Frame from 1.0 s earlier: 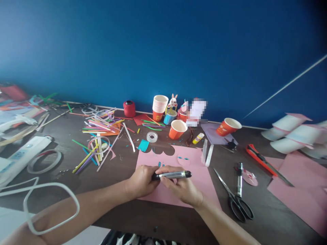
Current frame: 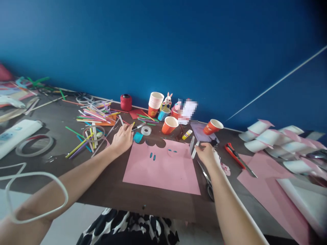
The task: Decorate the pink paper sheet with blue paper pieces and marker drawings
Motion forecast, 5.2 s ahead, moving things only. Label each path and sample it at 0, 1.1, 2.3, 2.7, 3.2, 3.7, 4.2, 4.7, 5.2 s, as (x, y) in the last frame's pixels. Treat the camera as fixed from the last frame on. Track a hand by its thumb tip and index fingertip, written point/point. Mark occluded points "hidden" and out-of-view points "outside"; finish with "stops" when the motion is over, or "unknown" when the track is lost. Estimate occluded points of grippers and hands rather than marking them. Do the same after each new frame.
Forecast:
white marker: (195, 150) (159, 186) (171, 152) (169, 152) stops
left hand: (133, 133)/(135, 125) (152, 170)/(151, 170) (149, 174)/(152, 173) (148, 175)/(152, 172) stops
right hand: (196, 146)/(200, 145) (157, 183)/(148, 177) (164, 148)/(163, 154) (161, 148)/(160, 153) stops

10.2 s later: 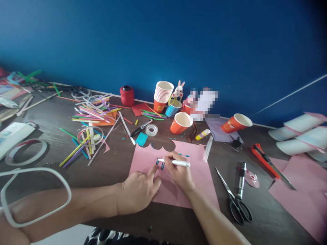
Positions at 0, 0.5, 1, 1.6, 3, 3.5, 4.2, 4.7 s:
white marker: (175, 162) (175, 162) (175, 162) (175, 162) (186, 170) (175, 198) (175, 204) (179, 218)
left hand: (156, 189)/(155, 180) (156, 189)/(155, 180) (156, 189)/(155, 180) (156, 189)/(155, 180) (166, 187)/(167, 172) (168, 225)/(172, 203) (169, 240)/(167, 222) outside
right hand: (165, 157)/(166, 161) (165, 157)/(166, 161) (166, 157)/(166, 162) (165, 157)/(166, 161) (196, 187)/(194, 198) (176, 229)/(174, 237) (188, 217)/(175, 225) (192, 224)/(176, 244)

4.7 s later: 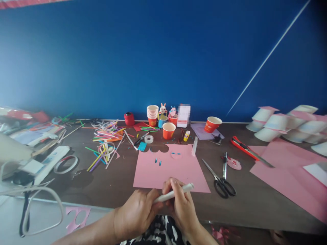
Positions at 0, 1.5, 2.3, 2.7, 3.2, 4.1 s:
white marker: (174, 193) (130, 149) stops
round pink paper cutout with blue eyes: (176, 155) (176, 155) (177, 155) (175, 157) (172, 160) (171, 164)
left hand: (159, 202)/(163, 200) (157, 158)/(157, 159) (161, 165)/(158, 158) (161, 165)/(157, 160) (155, 157)/(156, 158) (154, 155)/(159, 156)
right hand: (171, 176)/(165, 193) (165, 162)/(162, 159) (177, 151)/(179, 147) (174, 156)/(176, 150) (173, 160)/(171, 152) (171, 161)/(171, 154)

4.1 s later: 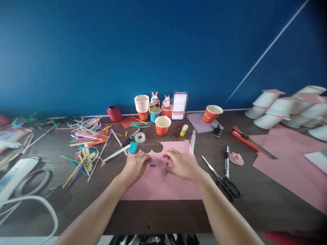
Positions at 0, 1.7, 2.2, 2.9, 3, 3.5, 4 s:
yellow glue bottle: (184, 130) (168, 151) (159, 155) (159, 158) (159, 157) (155, 158) (159, 152)
right hand: (167, 165)/(166, 156) (170, 146)/(163, 144) (158, 158)/(156, 157) (159, 163)/(157, 161) (159, 162)/(157, 159) (157, 160)/(156, 158) (160, 155)/(161, 153)

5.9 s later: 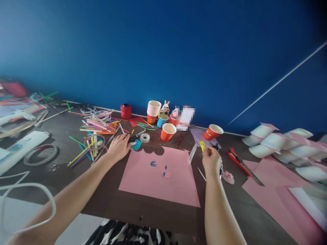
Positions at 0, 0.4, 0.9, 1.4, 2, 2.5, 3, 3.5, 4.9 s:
yellow glue bottle: (202, 146) (195, 149) stops
thin white tape roll: (95, 142) (93, 142) (92, 143) (103, 153) (124, 155) (128, 153) (128, 155) (121, 151) (127, 153)
black-handled scissors: (202, 176) (202, 176) (202, 176) (202, 176) (202, 176) (202, 176) (202, 176) (202, 176) (133, 176)
left hand: (131, 142)/(131, 136) (109, 138)/(110, 132) (89, 140)/(87, 137) (100, 144)/(104, 142) (121, 153)/(123, 153) (117, 154)/(123, 153) (119, 157)/(125, 155) (117, 151)/(120, 153) (124, 160)/(131, 154)

